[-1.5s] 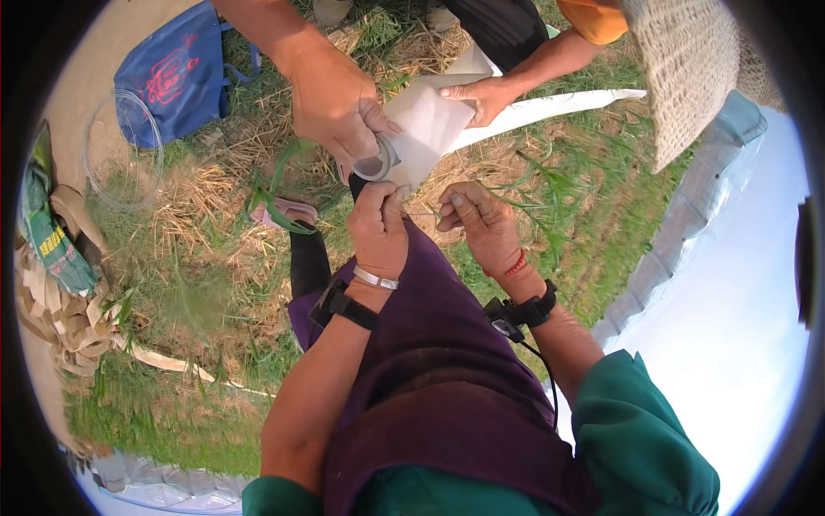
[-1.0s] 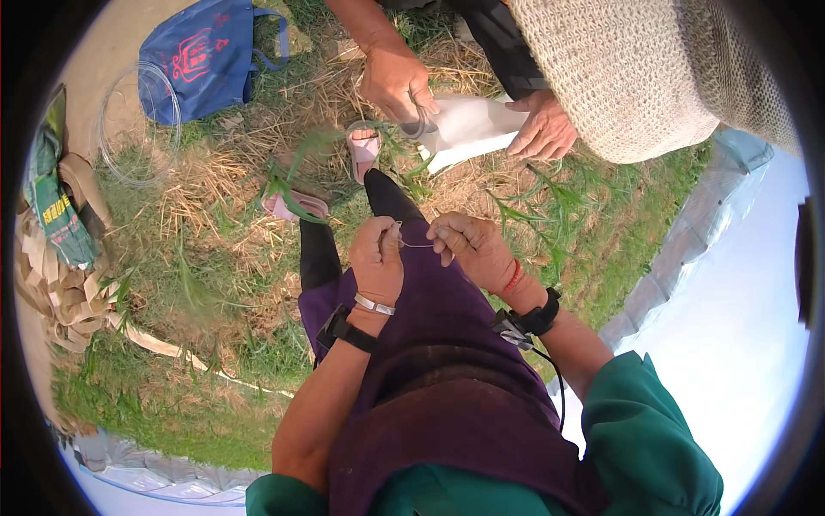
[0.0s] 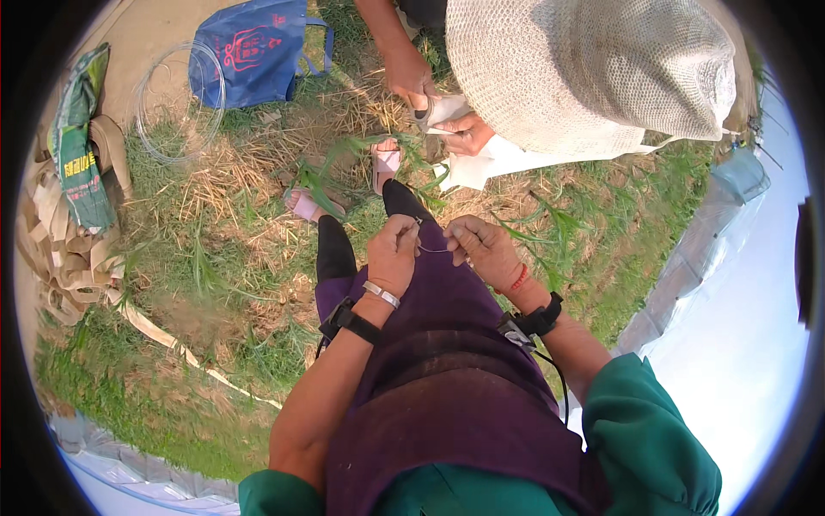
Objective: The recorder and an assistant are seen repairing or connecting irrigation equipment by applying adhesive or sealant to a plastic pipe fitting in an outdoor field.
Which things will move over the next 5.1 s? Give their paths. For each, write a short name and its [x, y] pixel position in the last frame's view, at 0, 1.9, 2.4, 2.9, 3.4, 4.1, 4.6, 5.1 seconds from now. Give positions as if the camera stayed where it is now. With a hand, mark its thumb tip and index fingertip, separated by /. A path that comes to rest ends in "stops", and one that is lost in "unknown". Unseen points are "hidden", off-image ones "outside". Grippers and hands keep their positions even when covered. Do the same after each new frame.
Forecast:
short piece of thin metal wire: [434, 250] [362, 312] [362, 313] [362, 315] [402, 277] [465, 248] [470, 233] [490, 195]
left hand: [414, 227]/[418, 226] [343, 286]/[346, 288] [343, 289]/[347, 290] [344, 289]/[347, 290] [383, 252]/[387, 253] [446, 222]/[449, 225] [449, 213]/[453, 214] [462, 176]/[466, 175]
right hand: [456, 228]/[447, 236] [383, 289]/[376, 296] [382, 292]/[374, 297] [382, 292]/[375, 298] [432, 254]/[422, 259] [491, 218]/[480, 221] [491, 206]/[485, 207] [500, 168]/[499, 164]

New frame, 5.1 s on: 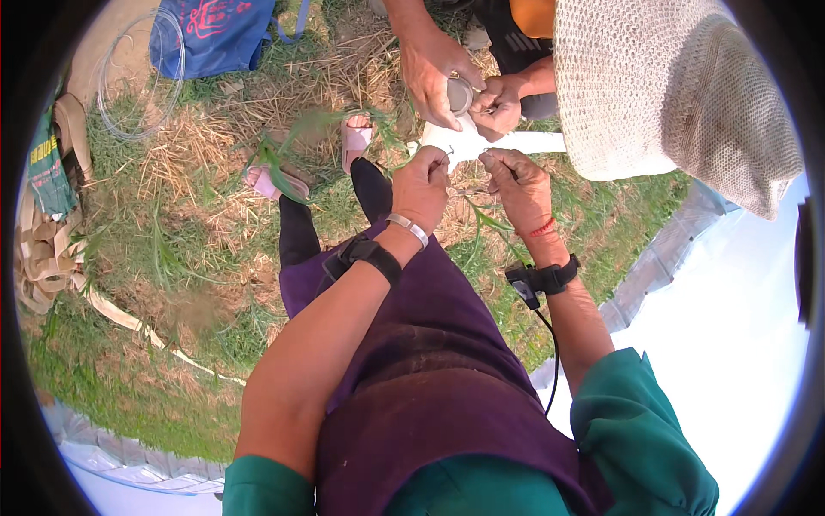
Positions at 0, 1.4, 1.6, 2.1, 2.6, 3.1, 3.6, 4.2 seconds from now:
short piece of thin metal wire: [468, 191] [477, 151] [468, 143] [436, 139] [421, 130] [404, 123] [412, 100] [393, 115]
left hand: [438, 165]/[443, 164] [450, 143]/[454, 140] [437, 137]/[440, 135] [421, 116]/[423, 115] [411, 102]/[414, 98] [383, 93]/[395, 104] [389, 70]/[401, 77] [378, 89]/[388, 88]
right hand: [483, 161]/[483, 156] [491, 128]/[488, 120] [481, 126]/[481, 120] [448, 131]/[449, 126] [435, 113]/[429, 116] [429, 104]/[416, 111] [426, 93]/[423, 93] [442, 55]/[433, 34]

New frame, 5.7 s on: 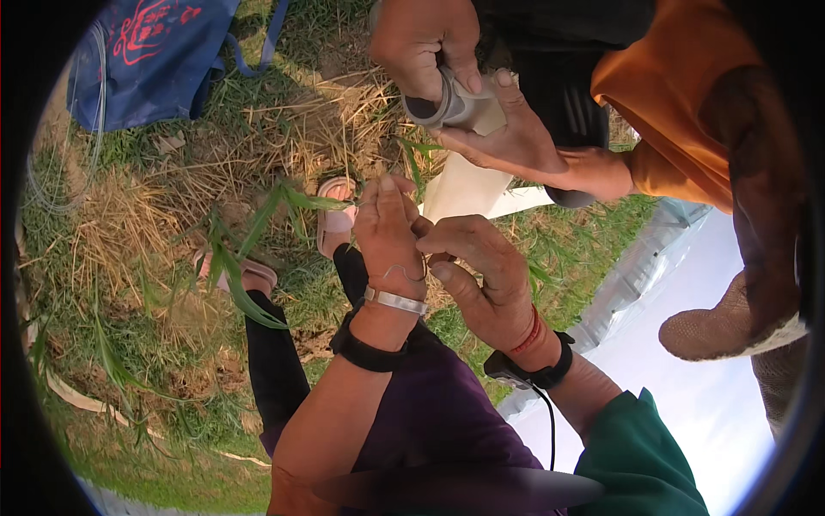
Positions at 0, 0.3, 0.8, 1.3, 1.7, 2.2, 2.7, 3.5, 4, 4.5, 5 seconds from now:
short piece of thin metal wire: [402, 268] [389, 252] [366, 167] [381, 227] [391, 221] [417, 211] [433, 191] [487, 174] [501, 145] [511, 143] [454, 153]
grey pipe fitting with white flat hose: [432, 101] [432, 101] [423, 101] [475, 119] stops
left hand: [384, 175]/[407, 187] [371, 139]/[392, 149] [421, 100]/[410, 102] [377, 138]/[379, 136] [381, 150]/[393, 145] [398, 163]/[410, 160] [394, 151]/[413, 160] [443, 126]/[454, 125] [428, 95]/[428, 88] [441, 92]/[457, 91] [430, 111]/[444, 114]
right hand: [433, 263]/[427, 241] [511, 164]/[510, 143] [471, 110]/[487, 68] [421, 227]/[427, 170] [400, 245]/[407, 220] [415, 230]/[425, 210] [468, 165]/[453, 175] [526, 165]/[532, 160] [535, 120]/[540, 114] [536, 108]/[540, 94] [515, 122]/[518, 105]

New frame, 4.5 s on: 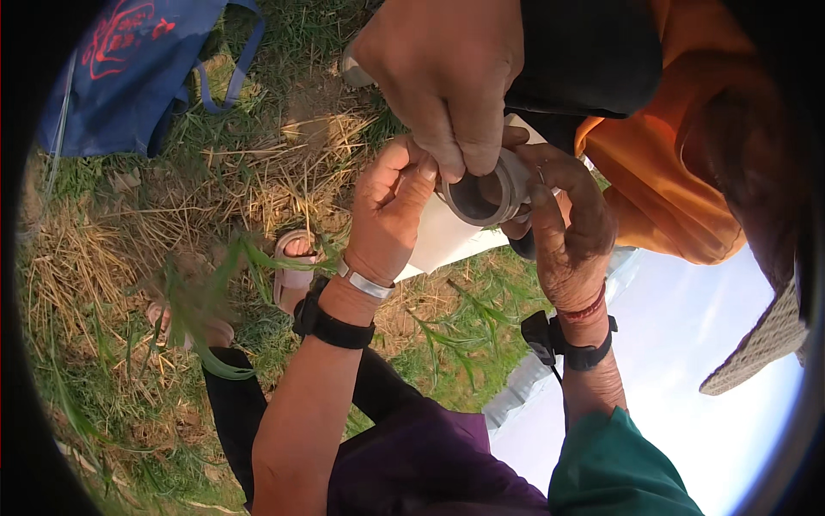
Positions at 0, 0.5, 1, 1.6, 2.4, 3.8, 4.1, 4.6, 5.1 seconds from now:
short piece of thin metal wire: [508, 221] [446, 228] [436, 232] [465, 219] [446, 223] [448, 244] [445, 242] [438, 230] [436, 230]
grey pipe fitting with white flat hose: [482, 190] [482, 190] [482, 190] [431, 213] [408, 215] [405, 240] [404, 240] [391, 225] [394, 217]
left hand: [438, 161]/[452, 159] [422, 180]/[434, 182] [411, 180]/[423, 183] [392, 183]/[405, 183] [378, 179]/[382, 192] [376, 201]/[382, 205] [372, 215]/[380, 208] [360, 216]/[368, 226] [363, 207]/[369, 222]
right hand: [535, 185]/[541, 170] [512, 197]/[516, 180] [490, 206]/[494, 175] [468, 220]/[480, 184] [442, 225]/[456, 180] [410, 275]/[427, 197] [416, 266]/[430, 190] [422, 259]/[415, 187] [435, 236]/[436, 168]

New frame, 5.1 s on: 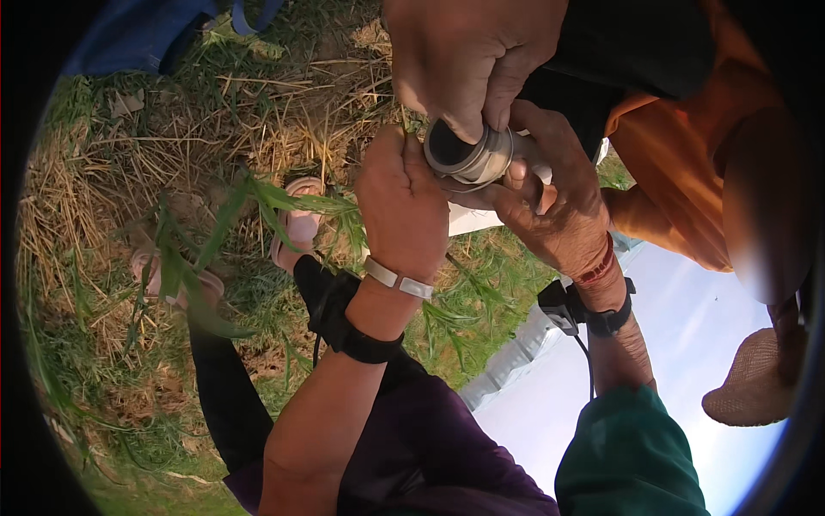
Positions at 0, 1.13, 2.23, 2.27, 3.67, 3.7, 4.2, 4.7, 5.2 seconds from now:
short piece of thin metal wire: [496, 175] [481, 183] [489, 172] [488, 174] hidden hidden [480, 204] [473, 163] [471, 192]
grey pipe fitting with white flat hose: [464, 150] [467, 154] [475, 153] [474, 154] [491, 198] [492, 199] [502, 175] [489, 196] [488, 216]
left hand: [412, 142]/[415, 161] [431, 159]/[413, 130] [453, 191]/[458, 158] [450, 190]/[456, 158] [470, 226]/[490, 207] [472, 227]/[492, 207] [470, 179]/[459, 160] [470, 184]/[478, 168] [476, 209]/[482, 186]
right hand: [499, 179]/[512, 108] [483, 186]/[491, 120] [481, 189]/[481, 130] [480, 189]/[481, 130] [493, 249]/[487, 181] [494, 248]/[487, 181] [512, 223]/[523, 157] [498, 259]/[504, 193] [490, 252]/[494, 209]

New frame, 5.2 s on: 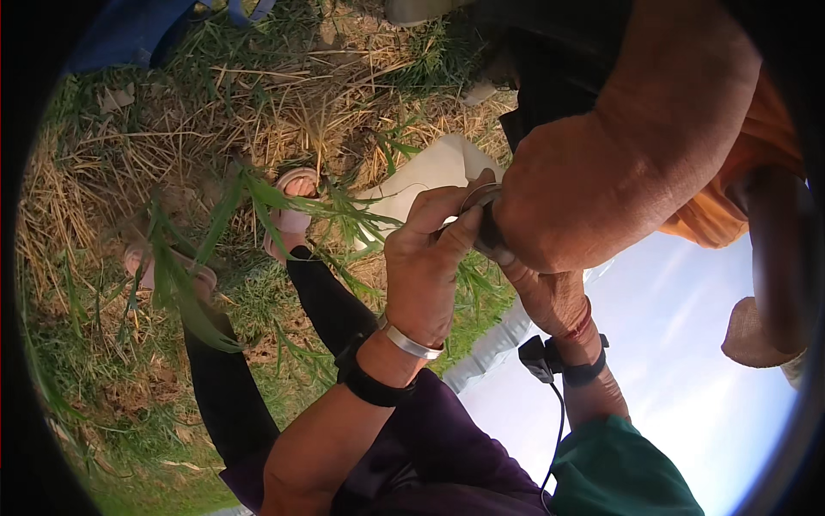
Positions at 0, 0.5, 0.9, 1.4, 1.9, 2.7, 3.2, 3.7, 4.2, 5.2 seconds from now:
short piece of thin metal wire: [472, 196] [486, 204] [498, 224] [514, 253] [507, 243] [515, 244] [534, 234] [556, 193] [536, 180] hidden
grey pipe fitting with white flat hose: [487, 219] [501, 237] [491, 240] [476, 244] [464, 236] [479, 212] [492, 206] [501, 163] [483, 158] [501, 218]
left hand: [477, 215]/[484, 192] [486, 225]/[492, 200] [482, 220]/[491, 206] [480, 221]/[493, 188] [472, 216]/[474, 183] [465, 186]/[463, 171] [484, 185]/[483, 160] [497, 147]/[503, 149] [469, 140]/[477, 133] [291, 499]/[250, 477]
right hand: [488, 257]/[494, 212] [510, 258]/[524, 217] [498, 265]/[513, 217] [503, 274]/[522, 220] [505, 247]/[510, 234] [526, 203]/[530, 173] [519, 242]/[538, 176] [529, 207]/[544, 143] [520, 209]/[536, 135] [412, 449]/[408, 403]

